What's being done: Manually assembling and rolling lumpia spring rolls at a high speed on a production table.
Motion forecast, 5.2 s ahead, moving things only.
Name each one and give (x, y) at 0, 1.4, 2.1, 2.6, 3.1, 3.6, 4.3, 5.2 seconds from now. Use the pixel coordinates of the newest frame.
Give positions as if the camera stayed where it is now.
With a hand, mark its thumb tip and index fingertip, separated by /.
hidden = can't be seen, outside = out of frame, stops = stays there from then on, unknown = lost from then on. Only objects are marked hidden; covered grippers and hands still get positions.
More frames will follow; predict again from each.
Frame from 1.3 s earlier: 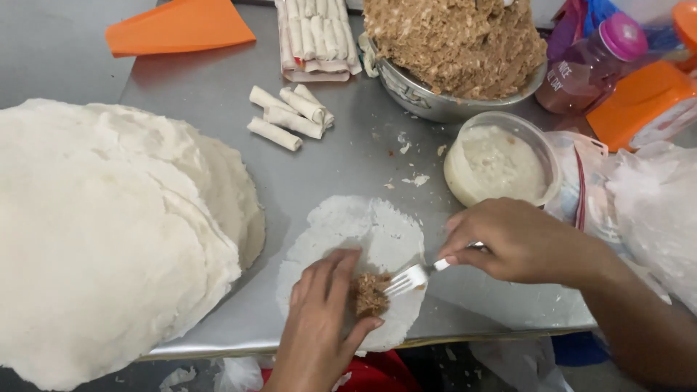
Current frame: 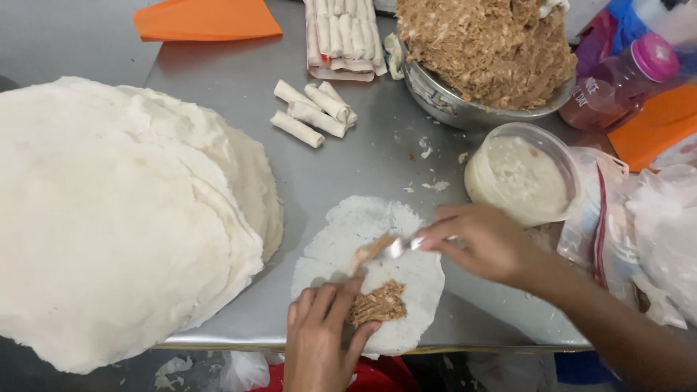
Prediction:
metal fork: (407, 245) (569, 103) stops
lumpia wrapper / spring roll: (368, 274) (363, 258) (354, 259) (365, 247) (364, 239) (365, 236) (364, 221) (376, 187)
left hand: (379, 320)/(362, 272) (344, 299)/(349, 284) (351, 319)/(356, 306) (380, 286)/(378, 283) (377, 272)/(368, 255) (372, 272)/(369, 252) (348, 214)/(349, 216) (366, 186)/(372, 183)
right hand: (427, 244)/(415, 246) (391, 280)/(374, 276) (397, 295)/(366, 297) (376, 294)/(389, 282) (383, 258)/(369, 255) (386, 253)/(375, 248) (378, 205)/(374, 209) (391, 179)/(381, 180)

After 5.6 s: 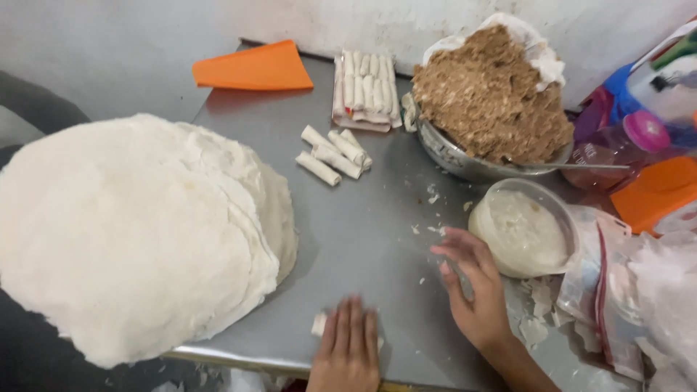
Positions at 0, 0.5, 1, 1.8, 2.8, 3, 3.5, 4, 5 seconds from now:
lumpia wrapper / spring roll: (346, 331) (377, 264) (346, 135) (277, 123) stops
lumpia wrapper / spring roll: hidden hidden hidden hidden (134, 250) (47, 194) (418, 230) (366, 264) (367, 308)
small pile of spring rolls: (334, 154) (334, 154) (334, 154) (275, 138) (282, 138) stops
left hand: (368, 338)/(369, 312) (374, 190)/(381, 173) (320, 294)/(332, 274) (331, 290)/(347, 282) (93, 252)/(28, 239) outside (360, 267)/(379, 228) (385, 315)/(402, 298) (400, 391)/(415, 365)
right hand: (447, 264)/(431, 251) (404, 265)/(405, 231) (361, 136)/(359, 127) (263, 147)/(280, 116) outside outside/(366, 377) (470, 246)/(467, 234) (542, 228)/(536, 241) (397, 249)/(381, 240)

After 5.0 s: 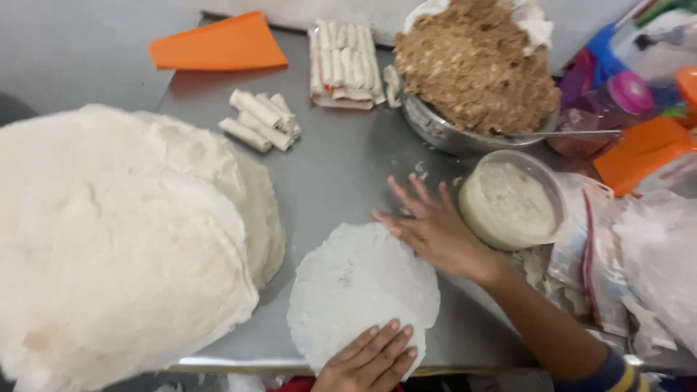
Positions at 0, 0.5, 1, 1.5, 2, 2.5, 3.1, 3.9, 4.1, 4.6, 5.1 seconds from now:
metal fork: (556, 134) (564, 126) (575, 130) (532, 138) (431, 313) (379, 331) (405, 274) (517, 147) (563, 143) stops
lumpia wrapper / spring roll: (364, 299) (361, 301) (361, 301) (361, 301) (361, 301) (361, 301) (361, 301) (382, 276) (380, 272) (362, 276) (369, 279)
left hand: (404, 381)/(416, 353) (413, 369)/(419, 353) (404, 384)/(410, 346) (397, 384)/(402, 349) (380, 350)/(386, 326) (359, 360)/(342, 334) (376, 380)/(362, 326) (349, 277)/(356, 253) (353, 277)/(358, 260) (339, 333)/(348, 314) (325, 323)/(319, 328)
right hand: (391, 238)/(373, 229) (583, 122)/(597, 127) (559, 129)/(561, 136) (524, 139)/(521, 140) (437, 308)/(441, 315) (399, 322)/(400, 324) (436, 267)/(425, 260) (537, 147)/(537, 160) (430, 211)/(445, 225) (390, 319)/(371, 305) (429, 310)/(408, 307)

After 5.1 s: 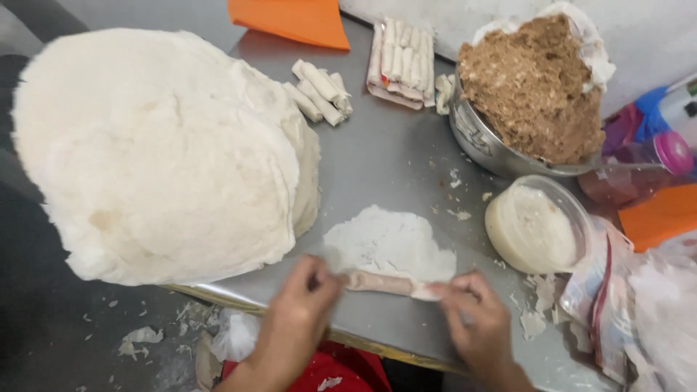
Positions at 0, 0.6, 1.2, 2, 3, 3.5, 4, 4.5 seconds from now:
lumpia wrapper / spring roll: (387, 259) (385, 245) (390, 241) (389, 236) (393, 199) (359, 278) (389, 204) (307, 91)
left hand: (346, 282)/(339, 286) (386, 275)/(388, 276) (373, 243)/(371, 237) (375, 247)/(380, 236) (386, 207)/(390, 203) (403, 283)/(394, 237) (379, 189)/(394, 156) (163, 174)/(93, 120)
right hand: (443, 296)/(424, 288) (390, 278)/(403, 272) (394, 250)/(391, 246) (397, 246)/(401, 237) (414, 206)/(405, 201) (444, 210)/(430, 202) (388, 209)/(384, 197) (316, 110)/(318, 98)

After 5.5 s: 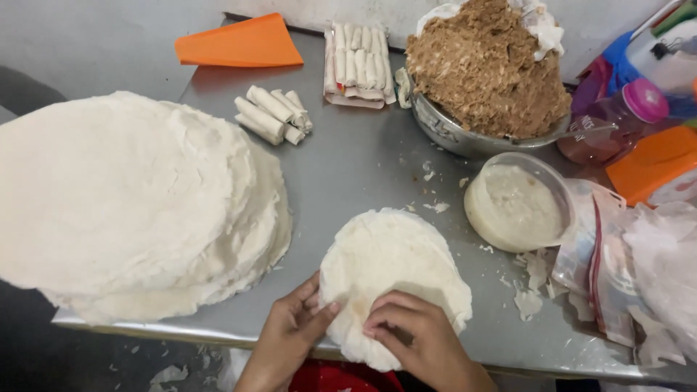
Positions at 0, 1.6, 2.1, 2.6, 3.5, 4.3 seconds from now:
lumpia wrapper / spring roll: hidden (416, 303) (386, 252) (393, 277) (365, 289) (369, 288)
thin stack of round wrappers: (394, 285) hidden (168, 231) stops
right hand: (362, 336)/(365, 335) (456, 278)/(436, 263) (444, 262)/(446, 227) (539, 197)/(533, 223) (378, 258)/(355, 238) (400, 216)/(390, 196)

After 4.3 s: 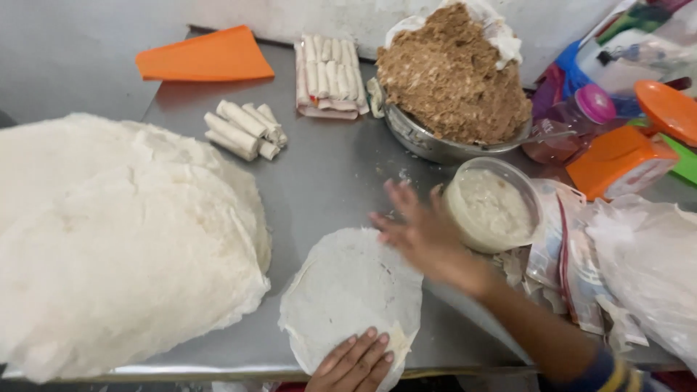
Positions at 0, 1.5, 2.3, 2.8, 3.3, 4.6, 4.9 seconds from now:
metal fork: (533, 139) (396, 325) (400, 330) (392, 312) (402, 304) (533, 153) (533, 153)
lumpia wrapper / spring roll: (352, 307) (352, 307) (352, 307) (352, 307) (352, 307) (350, 287) (349, 296)
left hand: (386, 376)/(393, 354) (378, 349)/(375, 325) (358, 375)/(345, 337) (374, 378)/(340, 290) (357, 383)/(331, 311) (313, 341)/(324, 332) (311, 356)/(306, 330)
right hand: (379, 231)/(367, 210) (411, 312)/(414, 320) (415, 321)/(415, 322) (394, 315)/(400, 325) (416, 299)/(414, 311) (387, 325)/(380, 315) (405, 329)/(389, 314)

